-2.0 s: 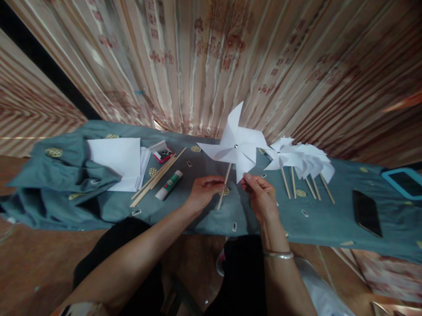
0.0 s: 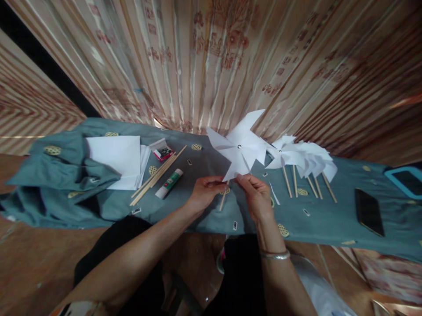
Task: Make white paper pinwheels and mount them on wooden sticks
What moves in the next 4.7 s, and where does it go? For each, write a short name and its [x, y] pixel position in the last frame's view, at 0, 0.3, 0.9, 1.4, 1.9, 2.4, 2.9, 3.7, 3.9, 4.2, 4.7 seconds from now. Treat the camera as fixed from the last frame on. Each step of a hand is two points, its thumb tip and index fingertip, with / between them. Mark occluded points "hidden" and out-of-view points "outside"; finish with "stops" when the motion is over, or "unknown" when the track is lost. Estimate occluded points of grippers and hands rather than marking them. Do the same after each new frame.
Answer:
white paper pinwheel on a wooden stick: [239, 147] [238, 145] [248, 156] [242, 150] [238, 147] [238, 146] [238, 147] [239, 148] [242, 150] [247, 157] [241, 150]
left hand: [235, 187]/[228, 182] [233, 186]/[228, 181] [237, 195]/[229, 188] [235, 190]/[230, 185] [233, 187]/[227, 182] [232, 186]/[226, 181] [232, 186]/[227, 181] [234, 187]/[228, 182] [236, 190]/[229, 184] [237, 195]/[230, 189] [233, 190]/[229, 184]
right hand: [237, 175]/[237, 181] [250, 172]/[246, 183] [272, 166]/[271, 168] [262, 171]/[262, 173] [249, 174]/[249, 176] [243, 176]/[243, 182] [240, 177]/[240, 186] [259, 172]/[253, 182] [278, 170]/[275, 174] [273, 169]/[273, 169] [259, 175]/[257, 176]

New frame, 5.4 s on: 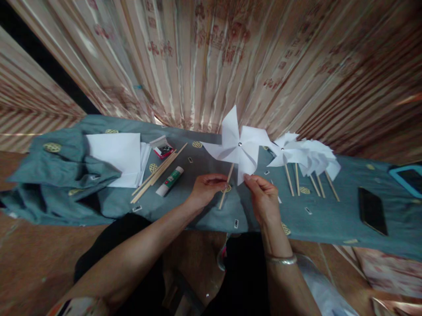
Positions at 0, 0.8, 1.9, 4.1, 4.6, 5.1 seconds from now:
white paper pinwheel on a wooden stick: [240, 145] [242, 145] [286, 134] [275, 150] stops
left hand: [233, 185]/[228, 180] [237, 187]/[230, 181] [228, 182]/[226, 176] [222, 221]/[227, 220] [228, 245]/[235, 240] unknown
right hand: [245, 176]/[245, 184] [233, 179]/[232, 189] [281, 178]/[281, 180] [86, 228]/[87, 233] [136, 177]/[136, 176] [136, 176]/[138, 178]

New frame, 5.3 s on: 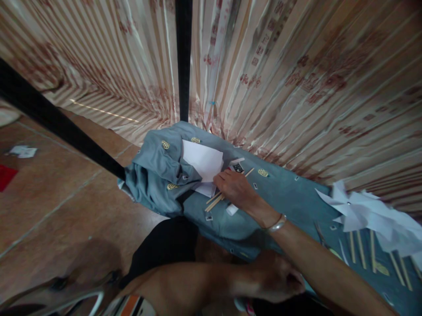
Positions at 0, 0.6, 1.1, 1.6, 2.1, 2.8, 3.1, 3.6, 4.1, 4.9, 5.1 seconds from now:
square white paper sheet: [202, 162] [225, 145] [310, 214] [300, 239] [290, 225] [302, 234] [290, 225] [286, 222] [285, 222] [287, 223] [289, 226]
left hand: [301, 290]/[304, 293] [300, 279]/[303, 279] [285, 259]/[285, 257] [277, 243]/[276, 244] [278, 266]/[292, 248] [282, 248]/[296, 235] [282, 268]/[295, 245] [278, 269]/[288, 241] [277, 270]/[285, 240] stops
right hand: [218, 182]/[218, 185] [250, 136]/[244, 141] [327, 253]/[318, 243] [321, 262]/[314, 256] [295, 215]/[292, 214] [306, 229]/[301, 227] [297, 217]/[291, 216] [292, 213]/[287, 212] [291, 213]/[287, 212] [288, 230]/[292, 214] [299, 240]/[305, 225]

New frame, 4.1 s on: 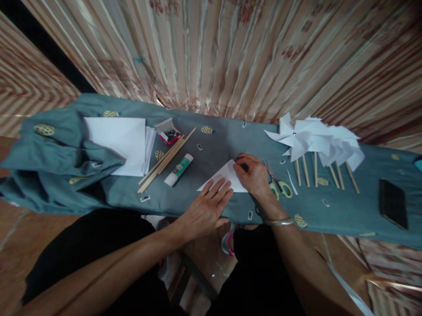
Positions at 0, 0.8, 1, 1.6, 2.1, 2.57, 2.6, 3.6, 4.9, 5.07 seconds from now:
square white paper sheet: [228, 176] [229, 176] [231, 178] [231, 178] [232, 177] [233, 179] [234, 179] [238, 176] [228, 189] [225, 189]
left hand: [229, 222]/[232, 192] [229, 223]/[232, 192] [228, 222]/[231, 193] [227, 217]/[232, 193] [227, 217]/[232, 193] [209, 218]/[215, 193] [209, 218]/[215, 194] [220, 196]/[230, 192] [209, 195]/[209, 195] [208, 193]/[209, 188]
right hand: [236, 165]/[234, 165] [233, 183]/[236, 166] [245, 188]/[249, 171] [255, 187]/[256, 174] [252, 182]/[250, 179] [253, 183]/[252, 184] [253, 183]/[252, 184] [229, 204]/[223, 201] [248, 199]/[247, 205] [247, 198]/[247, 207]

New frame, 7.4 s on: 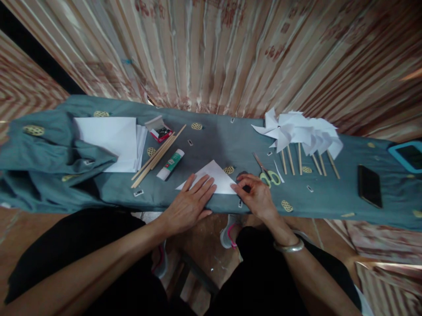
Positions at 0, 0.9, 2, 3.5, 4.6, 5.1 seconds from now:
square white paper sheet: [212, 178] [211, 177] [211, 181] [211, 177] [227, 166] [210, 175]
left hand: [214, 211]/[216, 188] [209, 209]/[216, 187] [177, 215]/[184, 193] [174, 212]/[183, 192] [198, 206]/[195, 180] [208, 191]/[196, 163]
right hand: [232, 183]/[237, 190] [216, 190]/[218, 180] [241, 191]/[240, 184] [242, 188]/[239, 182] [240, 175]/[240, 174] [226, 179]/[226, 175]

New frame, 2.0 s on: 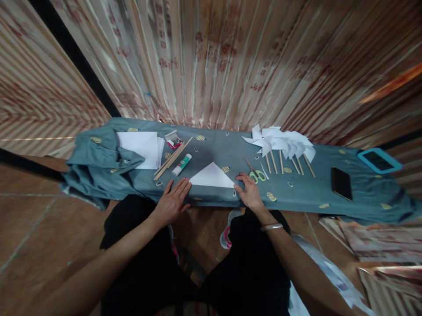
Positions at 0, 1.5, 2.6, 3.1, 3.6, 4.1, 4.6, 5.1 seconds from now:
square white paper sheet: [212, 176] [212, 174] [223, 164] [211, 170] [220, 166] [218, 168] [218, 172] [221, 165]
left hand: [187, 201]/[192, 184] [184, 199]/[191, 184] [203, 193]/[201, 173] [210, 182]/[201, 161] [209, 187]/[211, 173] [201, 181]/[207, 175] [206, 186]/[211, 178] [220, 186]/[196, 160]
right hand: [236, 185]/[235, 180] [236, 183]/[234, 178] [233, 169]/[233, 170] [222, 172]/[223, 171] [234, 168]/[232, 171] [229, 171]/[229, 174] [227, 177]/[229, 173] [224, 175]/[228, 168]

